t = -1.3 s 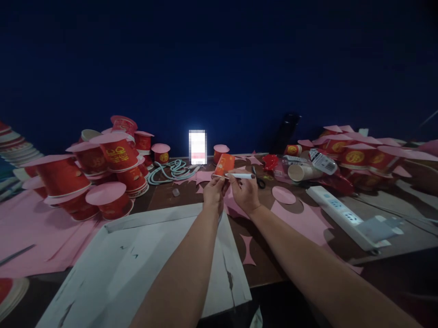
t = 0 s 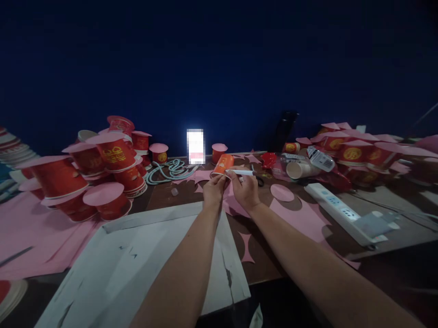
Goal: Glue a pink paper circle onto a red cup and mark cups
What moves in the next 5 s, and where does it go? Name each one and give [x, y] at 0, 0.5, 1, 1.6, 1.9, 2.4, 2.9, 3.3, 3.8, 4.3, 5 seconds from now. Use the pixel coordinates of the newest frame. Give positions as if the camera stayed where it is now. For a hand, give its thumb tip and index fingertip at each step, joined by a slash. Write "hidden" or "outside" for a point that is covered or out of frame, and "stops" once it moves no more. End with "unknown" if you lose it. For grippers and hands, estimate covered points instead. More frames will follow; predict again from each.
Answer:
left hand: [227, 176]/[228, 175] [227, 175]/[227, 175] [224, 173]/[222, 174] [220, 172]/[220, 172] [220, 173]/[221, 172] [220, 174]/[220, 173] [220, 174]/[220, 174] [225, 175]/[224, 175] [225, 174]/[224, 175] [218, 173]/[217, 173] [221, 174]/[221, 173]

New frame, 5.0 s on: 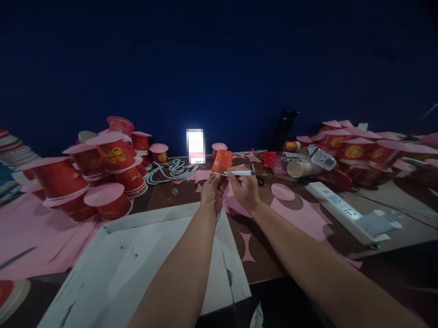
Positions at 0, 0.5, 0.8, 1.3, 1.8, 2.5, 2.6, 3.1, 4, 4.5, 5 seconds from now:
white marker pen: [239, 173] [237, 173] [246, 173] [242, 172] [241, 173] [243, 172] [241, 172] [238, 173] [245, 175] [250, 175] [247, 174]
left hand: [220, 174]/[220, 173] [220, 174]/[220, 174] [218, 174]/[218, 172] [219, 174]/[219, 172] [218, 175]/[219, 172] [217, 174]/[217, 173] [218, 174]/[217, 173] [218, 174]/[218, 173] [214, 173]/[214, 171] [227, 172]/[227, 171] [230, 171]/[230, 173]
right hand: [229, 173]/[227, 171] [228, 174]/[225, 172] [235, 171]/[231, 168] [231, 173]/[229, 171] [231, 173]/[229, 171] [232, 172]/[230, 172] [231, 173]/[228, 172] [228, 175]/[226, 174] [233, 168]/[235, 170] [234, 169]/[238, 170] [234, 170]/[236, 166]

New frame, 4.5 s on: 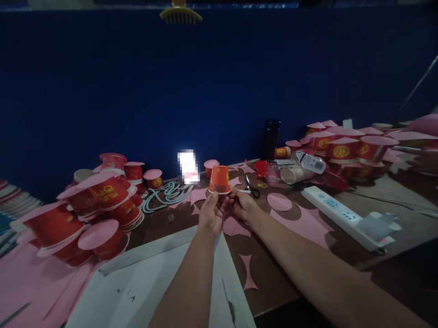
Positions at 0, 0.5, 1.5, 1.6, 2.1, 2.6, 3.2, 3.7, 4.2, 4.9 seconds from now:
red paper cup: [219, 179] [217, 180] [215, 179] [215, 179] [212, 185] [208, 189] [207, 189] [208, 190] [206, 191] [205, 191]
white marker pen: [242, 191] [239, 190] [238, 191] [238, 190] [234, 192] [231, 194] [228, 186] [223, 187] [222, 188] [222, 192]
left hand: [218, 192]/[219, 191] [221, 191]/[222, 192] [217, 192]/[217, 192] [217, 192]/[216, 192] [206, 191]/[211, 187] [203, 191]/[208, 189] [211, 191]/[209, 189] [213, 191]/[213, 188] [204, 189]/[209, 186] [205, 189]/[209, 187]
right hand: [226, 187]/[230, 188] [225, 188]/[227, 184] [226, 188]/[227, 185] [226, 188]/[227, 185] [222, 192]/[224, 191] [221, 191]/[220, 191] [218, 185]/[223, 176] [215, 184]/[219, 177] [213, 192]/[212, 181] [213, 189]/[210, 185]

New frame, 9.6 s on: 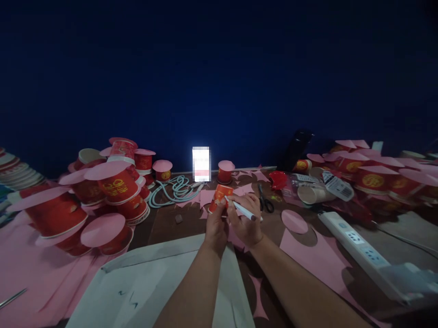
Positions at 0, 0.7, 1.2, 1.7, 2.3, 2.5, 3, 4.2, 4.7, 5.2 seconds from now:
white marker pen: [241, 209] [248, 207] [249, 203] [248, 204] stops
right hand: [230, 204]/[228, 200] [236, 201]/[233, 196] [237, 198]/[235, 195] [236, 199]/[233, 196] [236, 198]/[233, 195] [237, 198]/[233, 195] [236, 198]/[234, 196] [235, 199]/[232, 196] stops

